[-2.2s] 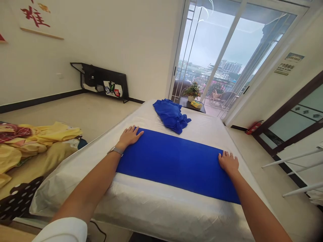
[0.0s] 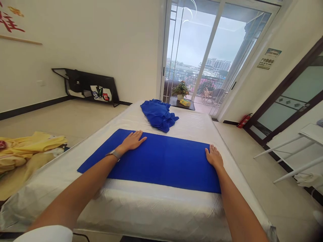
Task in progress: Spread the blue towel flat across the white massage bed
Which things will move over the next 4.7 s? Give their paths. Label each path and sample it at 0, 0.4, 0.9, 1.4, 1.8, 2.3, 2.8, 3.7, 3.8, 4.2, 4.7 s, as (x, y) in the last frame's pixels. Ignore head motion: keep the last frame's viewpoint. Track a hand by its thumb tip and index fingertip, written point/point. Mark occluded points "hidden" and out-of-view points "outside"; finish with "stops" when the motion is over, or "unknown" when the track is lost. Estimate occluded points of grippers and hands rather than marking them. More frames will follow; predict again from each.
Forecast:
left hand: (146, 138)/(142, 132) (130, 134)/(124, 128) (130, 134)/(126, 129) (129, 134)/(126, 129) (128, 134)/(125, 129) (161, 142)/(161, 137) (148, 138)/(144, 132) unknown
right hand: (207, 149)/(211, 145) (207, 149)/(212, 145) (166, 142)/(170, 137) (186, 144)/(191, 140) (204, 147)/(209, 144) (204, 147)/(209, 144) (204, 147)/(209, 144) (164, 143)/(169, 138) (169, 143)/(174, 139) (205, 148)/(211, 145) (206, 149)/(211, 146)

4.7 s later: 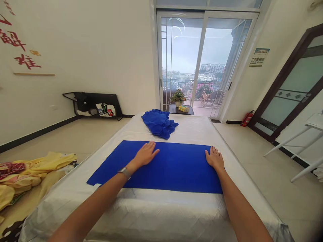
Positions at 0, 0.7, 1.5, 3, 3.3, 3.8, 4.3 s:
left hand: (158, 151)/(155, 144) (127, 150)/(120, 145) (125, 150)/(119, 145) (122, 162)/(116, 155) (120, 163)/(114, 155) stops
right hand: (206, 151)/(212, 148) (206, 151)/(212, 148) (165, 153)/(172, 147) (207, 155)/(214, 151) (201, 155)/(203, 149) (174, 164)/(181, 156) (210, 168)/(216, 161)

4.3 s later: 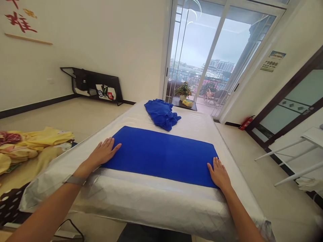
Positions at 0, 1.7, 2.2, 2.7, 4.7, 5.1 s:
left hand: (120, 146)/(116, 139) (113, 152)/(107, 142) (109, 153)/(111, 147) (166, 164)/(166, 152) unknown
right hand: (208, 164)/(214, 158) (164, 161)/(172, 153) (212, 171)/(221, 165) (212, 171)/(220, 165) (208, 157)/(214, 153) (209, 156)/(214, 153)

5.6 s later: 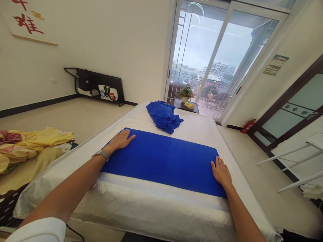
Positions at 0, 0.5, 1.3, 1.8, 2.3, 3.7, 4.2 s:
left hand: (135, 136)/(130, 131) (130, 135)/(125, 129) (130, 135)/(125, 130) (150, 138)/(147, 132) (160, 140)/(157, 134) (133, 134)/(130, 129) (135, 134)/(131, 128)
right hand: (212, 162)/(217, 158) (192, 153)/(195, 148) (208, 151)/(213, 148) unknown

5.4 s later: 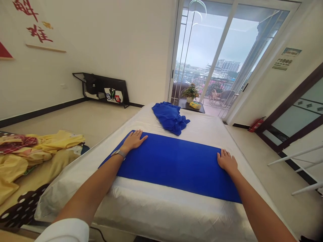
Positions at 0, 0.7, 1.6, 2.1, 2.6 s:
left hand: (146, 137)/(142, 131) (146, 138)/(143, 132) (175, 144)/(171, 138) (146, 137)/(142, 131) (146, 137)/(142, 131)
right hand: (219, 153)/(223, 150) (188, 148)/(192, 143) (213, 153)/(217, 149) (213, 153)/(218, 149) (176, 147)/(179, 141)

